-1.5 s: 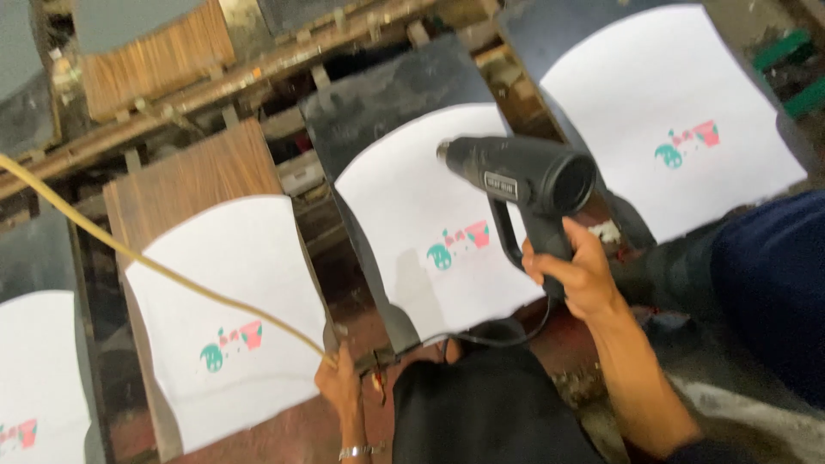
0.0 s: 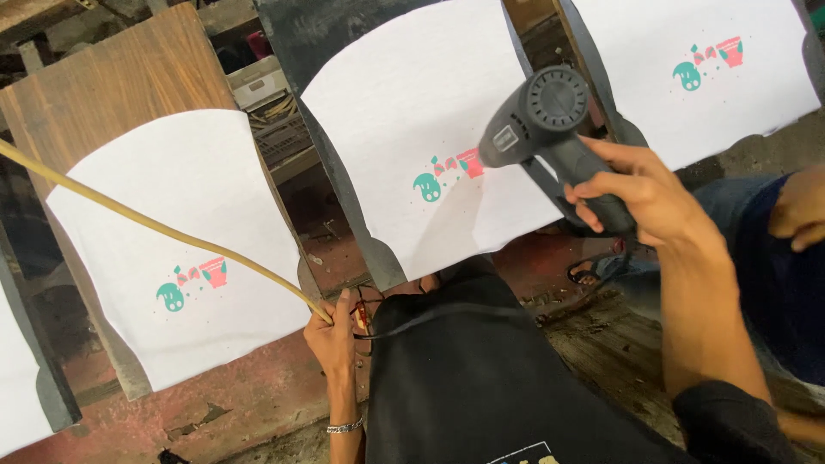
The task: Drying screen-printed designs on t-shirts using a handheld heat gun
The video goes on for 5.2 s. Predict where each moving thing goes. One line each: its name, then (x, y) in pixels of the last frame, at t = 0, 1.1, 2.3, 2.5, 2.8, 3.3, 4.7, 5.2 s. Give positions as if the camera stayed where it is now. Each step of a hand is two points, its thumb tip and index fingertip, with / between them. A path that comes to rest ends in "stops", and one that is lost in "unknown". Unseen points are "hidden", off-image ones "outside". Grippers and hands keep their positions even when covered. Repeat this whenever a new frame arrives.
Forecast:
black heat gun: (544, 126) (502, 152) (476, 136) (377, 180) (147, 298) (63, 309) (46, 353) (113, 305)
yellow extension cord: (174, 233) (184, 242) (149, 310) (74, 358) outside outside outside outside
left hand: (344, 294)/(345, 327) (345, 296)/(336, 331) (278, 344)/(289, 362) (194, 388)/(220, 396) (61, 422)/(101, 411) (14, 435)/(46, 426) (24, 417)/(56, 407) (23, 411)/(59, 404)
right hand: (569, 185)/(549, 136) (535, 214)/(502, 167) (533, 222)/(493, 169) (445, 261)/(414, 227) (214, 360)/(174, 297) (114, 384)/(87, 311) (91, 425)/(63, 347) (144, 384)/(141, 301)

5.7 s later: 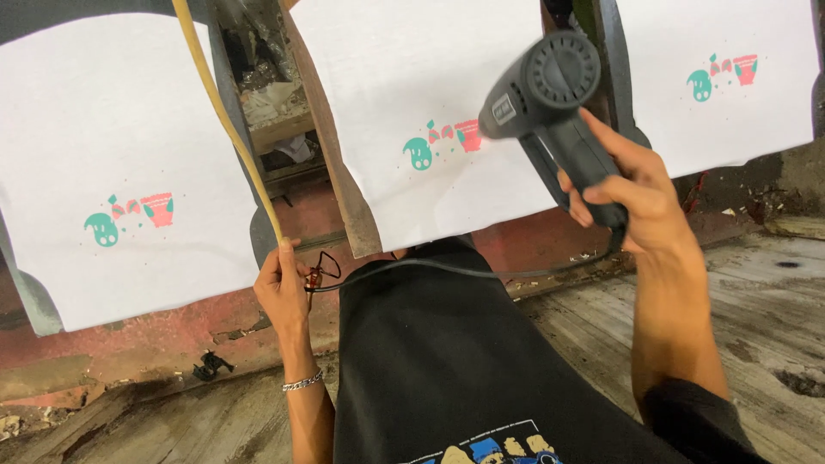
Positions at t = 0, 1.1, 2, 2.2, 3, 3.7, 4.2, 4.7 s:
black heat gun: (552, 103) (518, 76) (519, 134) (484, 124) outside outside outside (259, 189)
yellow extension cord: (232, 129) (238, 128) (243, 149) (192, 141) outside outside outside outside
left hand: (284, 244)/(306, 246) (287, 242)/(306, 242) (278, 245)/(301, 265) (230, 260)/(243, 260) outside outside outside outside
right hand: (586, 192)/(567, 105) (553, 169)/(537, 83) (585, 219)/(551, 138) (550, 209)/(516, 129) outside (1, 337)/outside (1, 321)/(4, 223) (299, 250)/(300, 246)

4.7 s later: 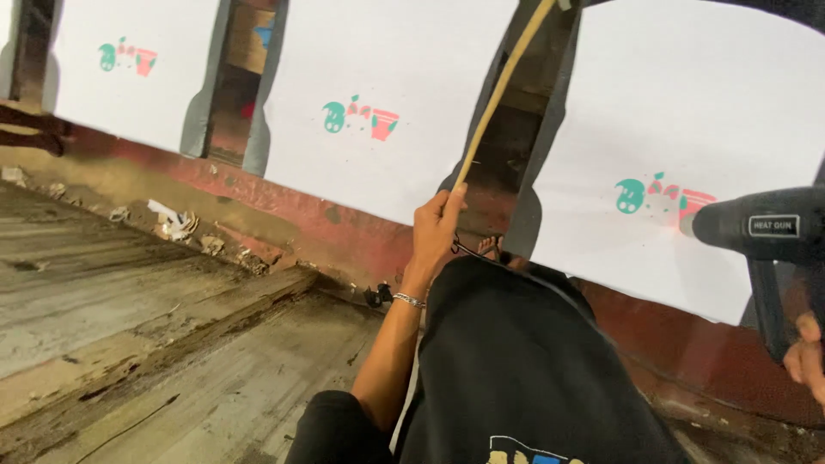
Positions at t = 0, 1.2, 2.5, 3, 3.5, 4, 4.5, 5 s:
black heat gun: (777, 235) outside outside (815, 265) (773, 259) (769, 186) (505, 131) (254, 88)
yellow extension cord: (496, 93) (490, 56) (495, 40) (483, 55) (482, 64) (484, 69) (376, 33) (217, 6)
left hand: (462, 190)/(461, 218) (462, 188)/(468, 214) (462, 188)/(465, 215) (460, 188)/(464, 215) (457, 186)/(461, 211) (458, 184)/(465, 210) (326, 163)/(332, 183) (174, 110)/(183, 132)
right hand: (816, 323)/(783, 310) outside outside outside (797, 370)/(821, 272) (793, 301)/(805, 200) (543, 226)/(518, 145) (268, 161)/(277, 87)

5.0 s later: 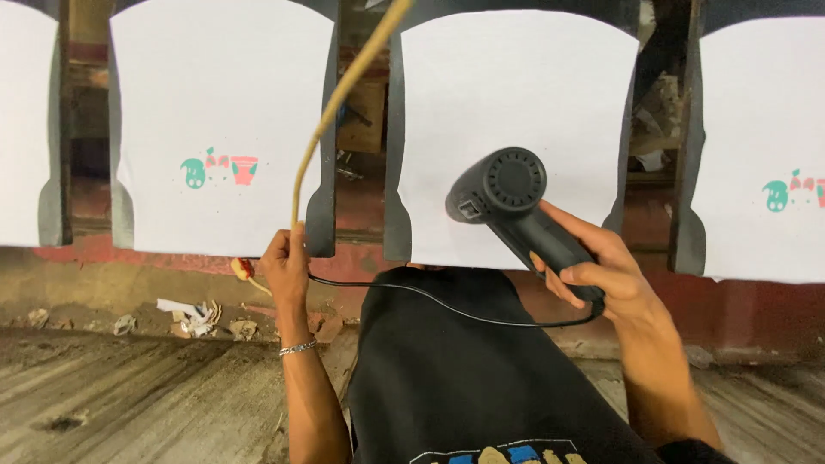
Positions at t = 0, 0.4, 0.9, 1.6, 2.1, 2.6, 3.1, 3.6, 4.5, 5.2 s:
black heat gun: (508, 204) (504, 173) (565, 167) (592, 151) (617, 125) (600, 182) (616, 175) (622, 191) (549, 202) (225, 186)
yellow extension cord: (331, 108) (249, 102) (266, 87) (284, 76) (310, 86) (290, 70) (298, 79) (287, 76) (296, 104) (156, 97)
left hand: (301, 224)/(310, 243) (282, 213)/(299, 233) (290, 216)/(303, 239) (307, 213)/(320, 235) (310, 212)/(318, 238) (308, 212)/(318, 236) (308, 213)/(319, 235) (307, 212)/(320, 233) (307, 207)/(316, 235) (130, 230)/(147, 244)
right hand: (562, 278)/(535, 198) (534, 256)/(529, 178) (578, 260)/(589, 179) (591, 238)/(610, 158) (613, 214)/(630, 140) (615, 272)/(627, 188) (610, 270)/(631, 194) (616, 288)/(642, 208) (578, 297)/(582, 211) (260, 267)/(251, 191)

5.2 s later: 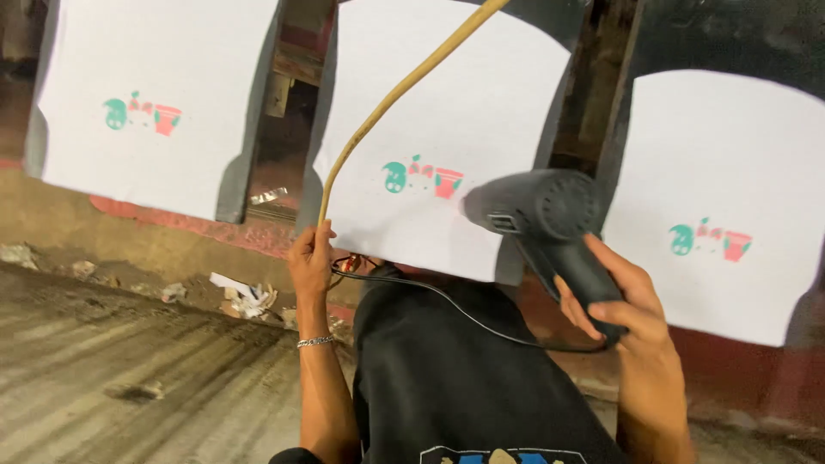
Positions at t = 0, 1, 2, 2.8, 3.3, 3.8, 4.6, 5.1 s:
black heat gun: (544, 219) (419, 172) (447, 164) (481, 187) (461, 176) (473, 119) (390, 191) (377, 172)
yellow extension cord: (391, 98) (239, 62) (244, 58) (257, 34) (264, 35) (266, 31) (268, 61) (262, 82)
left hand: (328, 226)/(336, 242) (224, 172)/(237, 191) (224, 174)/(235, 193) (224, 174)/(236, 195) (224, 174)/(236, 195) stops
right hand: (591, 313)/(576, 230) (424, 258)/(444, 181) (442, 253)/(472, 179) (462, 280)/(499, 207) (452, 264)/(487, 193) (455, 213)/(492, 143) (398, 287)/(419, 210) (380, 266)/(400, 184)

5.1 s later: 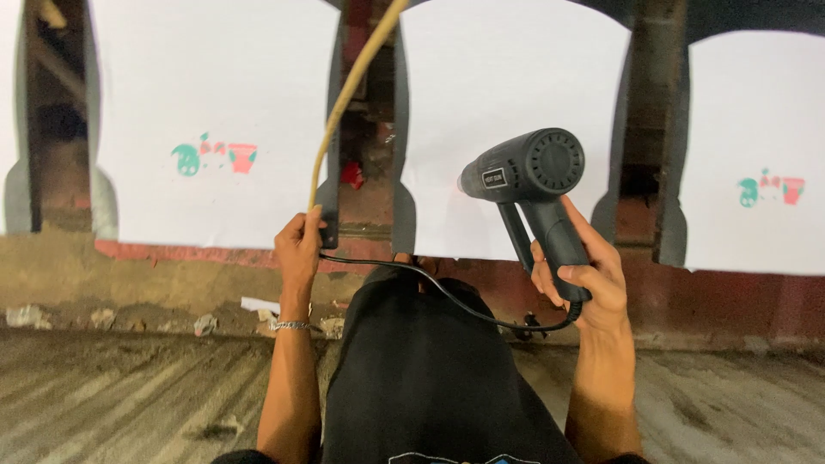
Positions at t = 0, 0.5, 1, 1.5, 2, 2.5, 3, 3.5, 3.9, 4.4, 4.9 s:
black heat gun: (535, 183) (299, 171) (78, 162) (104, 142) (104, 132) (93, 106) (143, 128) (177, 135) (191, 137) (200, 139) (109, 96)
yellow extension cord: (340, 106) (298, 95) (178, 60) (132, 78) (132, 79) (134, 84) (115, 81) (112, 82) (112, 84) (136, 85) (146, 88)
left hand: (316, 209)/(324, 228) (143, 230)/(133, 263) (4, 210)/(4, 231) (33, 193)/(24, 219) (28, 194)/(14, 222) (23, 193)/(7, 224) (6, 191)/outside (4, 191)/outside (8, 192)/outside (35, 196)/(21, 224) (33, 196)/(21, 224)
right hand: (560, 271)/(559, 191) (345, 259)/(325, 176) (110, 245)/(105, 159) (113, 243)/(123, 157) (110, 226)/(131, 144) (104, 207)/(123, 123) (148, 226)/(169, 144) (175, 233)/(198, 154) (184, 234)/(210, 156) (192, 229)/(218, 151) (125, 196)/(140, 111)

